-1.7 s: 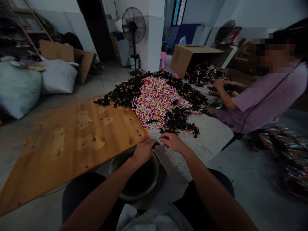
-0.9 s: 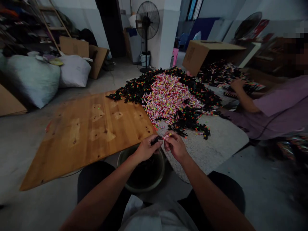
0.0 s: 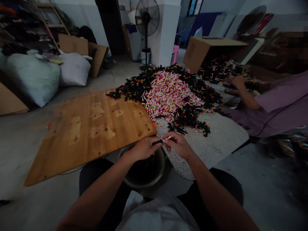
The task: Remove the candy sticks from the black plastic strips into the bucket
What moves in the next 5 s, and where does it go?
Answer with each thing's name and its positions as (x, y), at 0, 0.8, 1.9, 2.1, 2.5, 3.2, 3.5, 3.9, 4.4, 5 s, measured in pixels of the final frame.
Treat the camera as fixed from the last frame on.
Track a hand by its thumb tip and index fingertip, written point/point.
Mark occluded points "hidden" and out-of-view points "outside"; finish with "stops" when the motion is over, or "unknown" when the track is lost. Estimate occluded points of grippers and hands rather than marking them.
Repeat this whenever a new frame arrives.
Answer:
black plastic strip: hidden (169, 131) (152, 133) (156, 137) (157, 141) (157, 145) (156, 151) hidden hidden hidden
pink and white candy stick: hidden hidden (162, 126) (161, 132) (163, 137) (164, 144) (163, 150) hidden hidden hidden
black plastic strip: hidden hidden hidden hidden hidden hidden (180, 131) (178, 131) (154, 132) (147, 132)
left hand: (163, 145)/(161, 149) (162, 140)/(162, 137) (157, 137)/(158, 135) (163, 138)/(163, 141) (165, 143)/(163, 147) (166, 148)/(164, 150) (163, 154)/(160, 157) (156, 153)/(156, 151) (156, 129)/(157, 131) (151, 132)/(151, 133)
right hand: (163, 141)/(163, 140) (172, 135)/(174, 134) (161, 126)/(162, 128) (162, 132)/(162, 132) (164, 137)/(161, 136) (166, 143)/(162, 143) (165, 152)/(160, 151) (181, 134)/(183, 131) (161, 132)/(161, 134) (157, 124)/(159, 127)

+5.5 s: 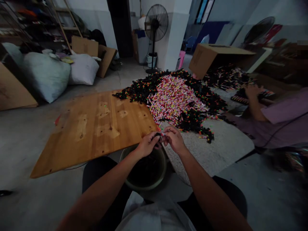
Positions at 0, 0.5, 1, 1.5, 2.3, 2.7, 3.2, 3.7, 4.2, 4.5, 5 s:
black plastic strip: (157, 135) (159, 137) (160, 141) (154, 145) hidden hidden hidden hidden hidden hidden hidden
pink and white candy stick: (164, 134) (165, 135) (165, 139) (158, 144) hidden hidden hidden hidden hidden hidden hidden
black plastic strip: hidden hidden hidden hidden (172, 135) (159, 135) (153, 132) (152, 133) (156, 137) (157, 138) (158, 139)
pink and white candy stick: hidden hidden hidden hidden hidden hidden hidden (161, 131) (164, 135) (164, 136) (165, 138)
black plastic strip: hidden hidden hidden hidden hidden (168, 134) (170, 142) stops
left hand: (161, 136)/(162, 139) (163, 139)/(164, 141) (164, 143)/(164, 147) (160, 148)/(161, 152) (160, 141)/(161, 140) (163, 139)/(164, 131) (159, 131)/(157, 136) (160, 135)/(158, 136) (162, 139)/(161, 139) (164, 140)/(162, 143) (166, 142)/(161, 147)
right hand: (165, 133)/(164, 133) (166, 134)/(165, 135) (164, 134)/(164, 139) (157, 137)/(158, 141) (173, 137)/(172, 133) (165, 137)/(160, 134) (168, 124)/(169, 125) (161, 130)/(161, 130) (164, 135)/(163, 134) (165, 135)/(164, 136) (165, 137)/(165, 138)

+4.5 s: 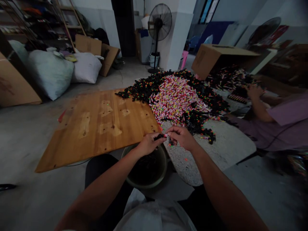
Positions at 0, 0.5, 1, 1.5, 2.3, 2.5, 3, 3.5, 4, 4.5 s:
black plastic strip: (159, 137) (160, 139) (156, 145) (145, 153) hidden hidden hidden hidden hidden hidden
pink and white candy stick: (167, 135) (167, 137) (159, 143) (149, 149) hidden hidden hidden hidden hidden hidden
black plastic strip: (173, 142) (173, 142) (173, 142) (173, 142) (173, 136) (176, 136) (176, 139) (179, 142) (176, 142) (166, 145)
pink and white candy stick: hidden hidden hidden hidden (181, 138) (185, 139) (185, 140) (185, 142) (181, 142) (170, 145)
left hand: (166, 139)/(164, 142) (169, 141)/(163, 146) (162, 150)/(160, 154) (148, 156)/(145, 158) (174, 140)/(169, 138) (176, 140)/(172, 137) (178, 144)/(178, 141) (181, 144)/(179, 147) (178, 145)/(177, 148) (171, 149)/(170, 152)
right hand: (167, 134)/(166, 135) (168, 136)/(167, 137) (159, 140)/(159, 142) (164, 124)/(164, 127) (180, 137)/(179, 137) (185, 141)/(184, 140) (187, 142)/(184, 140) (185, 142)/(184, 142) (182, 140)/(182, 142) (171, 141)/(170, 144)

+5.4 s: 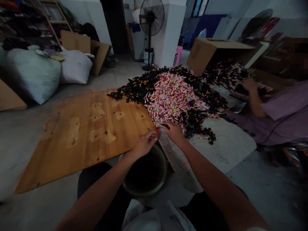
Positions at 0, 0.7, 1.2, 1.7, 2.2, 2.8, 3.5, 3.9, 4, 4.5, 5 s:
black plastic strip: (166, 126) (149, 135) (148, 139) (147, 140) (149, 139) (156, 141) (161, 142) (160, 142) (160, 146) (160, 142) (159, 145)
left hand: (157, 139)/(158, 134) (153, 136)/(153, 138) (152, 141)/(154, 139) (152, 139)/(154, 142) (154, 139)/(155, 141) (161, 142)/(163, 143) (164, 145)/(165, 146) (165, 145)/(165, 146) (167, 147)/(167, 149) (164, 145)/(165, 147) (164, 148)/(164, 151)
right hand: (164, 127)/(163, 124) (164, 126)/(163, 125) (159, 125)/(160, 123) (164, 127)/(166, 126) (168, 132)/(169, 126) (168, 131)/(164, 133) (169, 135)/(170, 142) (165, 133)/(167, 142) (163, 134)/(165, 142) (168, 134)/(170, 143) (164, 135)/(166, 142)

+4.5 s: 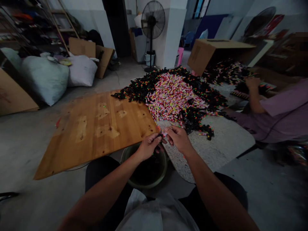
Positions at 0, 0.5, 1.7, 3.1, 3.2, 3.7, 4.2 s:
black plastic strip: hidden hidden (167, 133) (160, 140) (161, 140) (161, 142) (161, 143)
pink and white candy stick: hidden hidden hidden (170, 135) (169, 137) (167, 139) (167, 141)
left hand: (163, 138)/(163, 141) (163, 142)/(163, 145) (171, 136)/(170, 137) (167, 142)/(168, 142) (168, 143)/(168, 143) (167, 144)/(167, 146) (167, 146)/(165, 151)
right hand: (166, 128)/(168, 136) (163, 130)/(165, 137) (169, 140)/(168, 142) (171, 138)/(167, 134) (171, 138)/(167, 135) (168, 142)/(164, 138) (171, 143)/(164, 139)

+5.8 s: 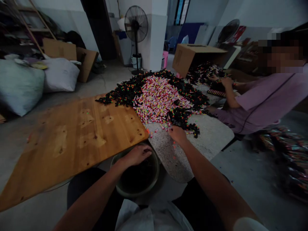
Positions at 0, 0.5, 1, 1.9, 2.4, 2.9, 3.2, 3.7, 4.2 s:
black plastic strip: hidden (172, 133) (147, 139) (142, 136) (143, 136) (143, 139) (142, 144) hidden hidden
pink and white candy stick: hidden hidden (170, 131) (156, 139) (157, 138) (156, 146) (152, 151) hidden hidden
left hand: (152, 153)/(154, 152) (156, 150)/(157, 148) (152, 138)/(153, 140) (146, 134)/(149, 136) (147, 134)/(150, 134) (147, 136)/(149, 138) (145, 140)/(146, 143) (143, 158)/(142, 155) (153, 145)/(152, 142)
right hand: (170, 129)/(172, 130) (171, 136)/(169, 133) (168, 132)/(168, 133) (158, 140)/(157, 138) (159, 140)/(159, 138) (156, 149)/(156, 146) (152, 155)/(152, 152) (173, 127)/(176, 129) (166, 136)/(168, 136)

